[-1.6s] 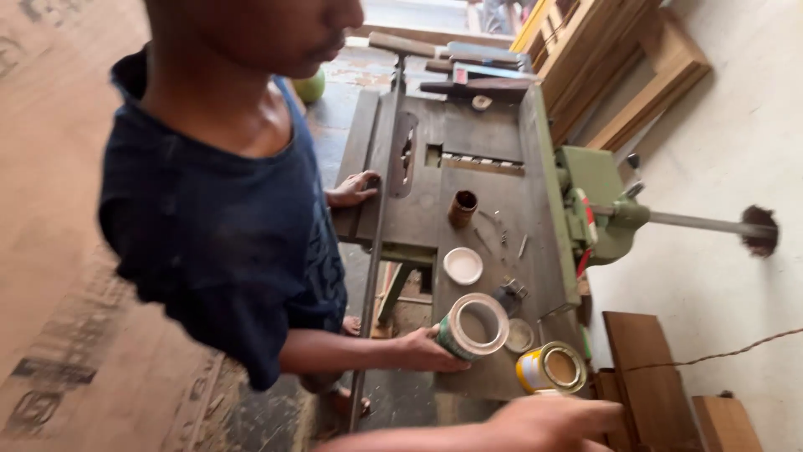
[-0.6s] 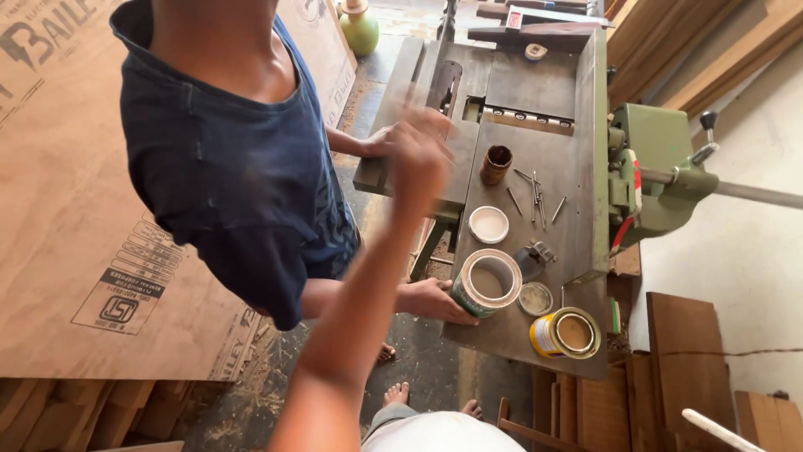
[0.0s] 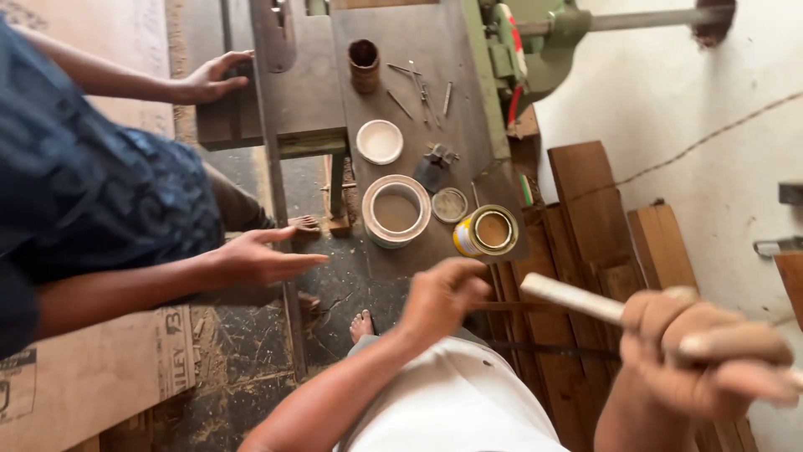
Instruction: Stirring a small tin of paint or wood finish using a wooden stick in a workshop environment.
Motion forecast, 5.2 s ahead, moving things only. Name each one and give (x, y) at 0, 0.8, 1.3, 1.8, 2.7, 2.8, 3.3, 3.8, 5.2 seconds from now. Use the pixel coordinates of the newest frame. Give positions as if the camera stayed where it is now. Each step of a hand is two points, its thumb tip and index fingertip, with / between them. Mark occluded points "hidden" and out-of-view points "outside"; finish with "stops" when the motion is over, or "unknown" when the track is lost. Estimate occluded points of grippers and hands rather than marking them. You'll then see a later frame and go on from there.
long wooden stirring stick: (652, 321) (640, 250) (629, 265) (620, 216) (623, 194) (623, 209) (604, 185) (610, 202) (620, 194)
left hand: (482, 289)/(486, 272) (485, 268)/(461, 216) (485, 270)/(463, 212) (482, 251)/(464, 214) (481, 251)/(462, 214) stops
right hand: (774, 386)/(691, 353) (517, 245)/(516, 235) (504, 246)/(503, 235) (487, 220)/(486, 228) (549, 193)/(533, 230) (543, 204)/(523, 239) (504, 192)/(499, 220) (521, 209)/(507, 236) (543, 198)/(529, 232)

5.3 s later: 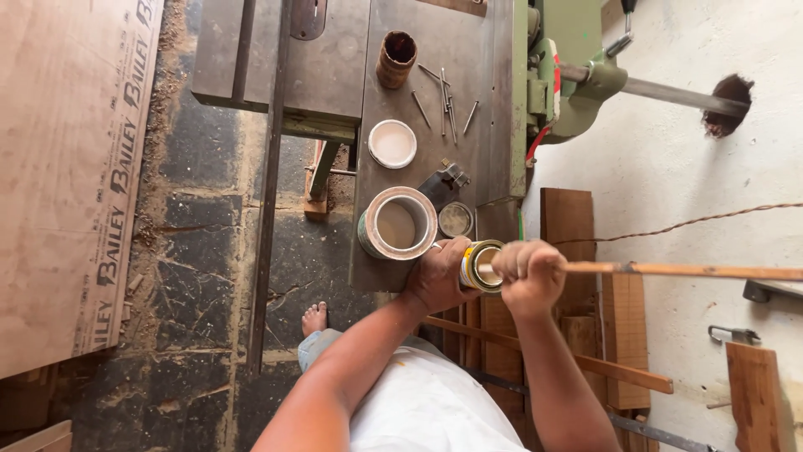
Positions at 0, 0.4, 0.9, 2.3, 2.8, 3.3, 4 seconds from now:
long wooden stirring stick: (646, 269) (648, 272) (656, 258) (659, 265) (657, 276) (655, 264) (655, 251)
right hand: (557, 250)/(529, 276) (558, 254)/(530, 279) (553, 237)/(530, 258) (546, 235)/(527, 257) (566, 258)/(540, 283) (542, 235)/(521, 257) (548, 228)/(527, 253)

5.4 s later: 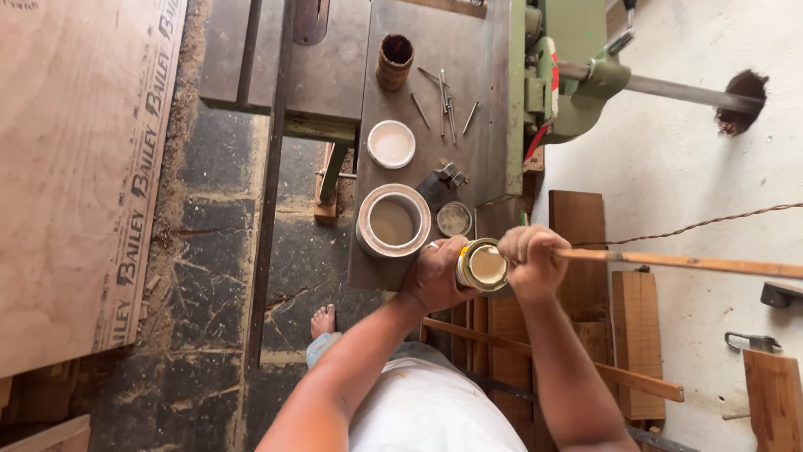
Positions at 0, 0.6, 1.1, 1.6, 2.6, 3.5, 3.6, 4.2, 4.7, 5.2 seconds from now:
long wooden stirring stick: (652, 260) (645, 279) (650, 275) (650, 277) (652, 271) (648, 277) (651, 287) (652, 290) (643, 288) (648, 283)
right hand: (552, 238)/(530, 261) (537, 251)/(521, 275) (550, 252)/(535, 277) (531, 242)/(521, 270) (543, 239)/(521, 264) (531, 240)/(514, 267) (534, 250)/(528, 278) (534, 250)/(529, 278) (519, 249)/(508, 277) (538, 263)/(522, 287)

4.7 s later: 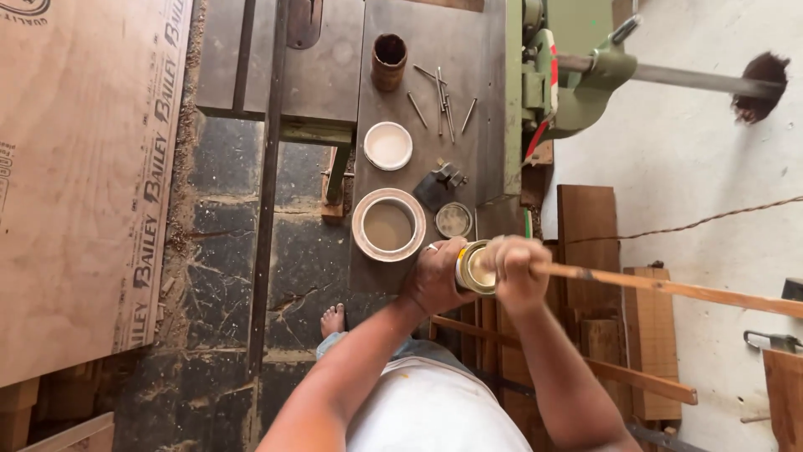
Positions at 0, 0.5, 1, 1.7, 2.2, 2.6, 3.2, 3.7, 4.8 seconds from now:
long wooden stirring stick: (646, 284) (651, 278) (642, 299) (637, 275) (648, 265) (657, 320) (651, 309) (642, 317) (634, 302)
right hand: (516, 247)/(508, 275) (536, 261)/(522, 285) (516, 244)/(507, 270) (534, 253)/(518, 276) (526, 241)/(511, 257) (505, 276)/(504, 262) (487, 271)/(486, 263) (486, 269)/(485, 259) (485, 266)/(484, 256)

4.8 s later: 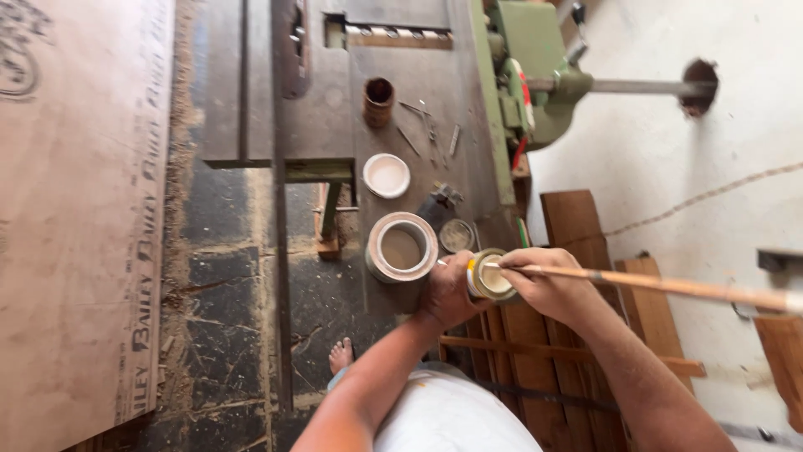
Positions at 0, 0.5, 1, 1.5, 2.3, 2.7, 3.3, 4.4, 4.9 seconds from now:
long wooden stirring stick: (645, 284) (638, 274) (655, 286) (657, 257) (656, 276) (657, 270) (659, 279) (656, 249) (651, 228)
right hand: (504, 272)/(501, 264) (504, 270)/(499, 265) (510, 267)/(506, 260) (521, 282)/(515, 279) (507, 272)/(503, 266) (515, 266)/(511, 262) (521, 271)/(516, 269) (516, 283)/(513, 278) (506, 273)/(500, 267)

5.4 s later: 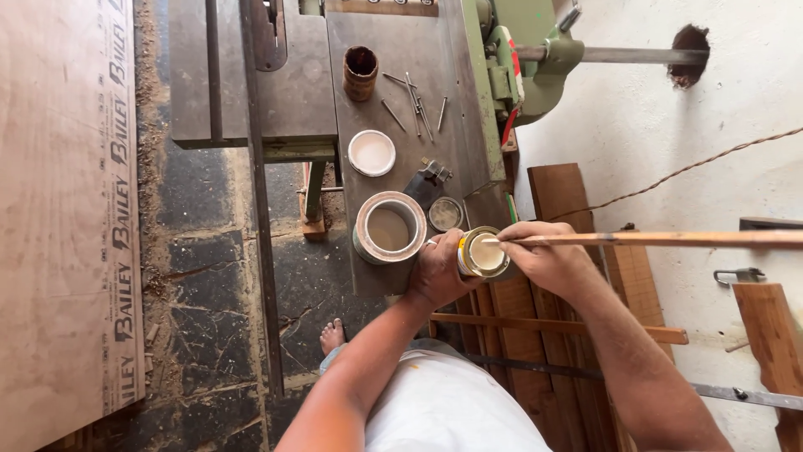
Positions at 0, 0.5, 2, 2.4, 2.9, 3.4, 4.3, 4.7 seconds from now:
long wooden stirring stick: (645, 239) (650, 268) (647, 256) (646, 246) (648, 253) (646, 235) (649, 250) (645, 238)
right hand: (503, 245)/(498, 239) (517, 254)/(511, 250) (509, 246)/(504, 241) (513, 263)/(509, 255) (511, 248)/(508, 243) (500, 261)/(497, 252) (515, 248)/(508, 242) (511, 266)/(506, 260)

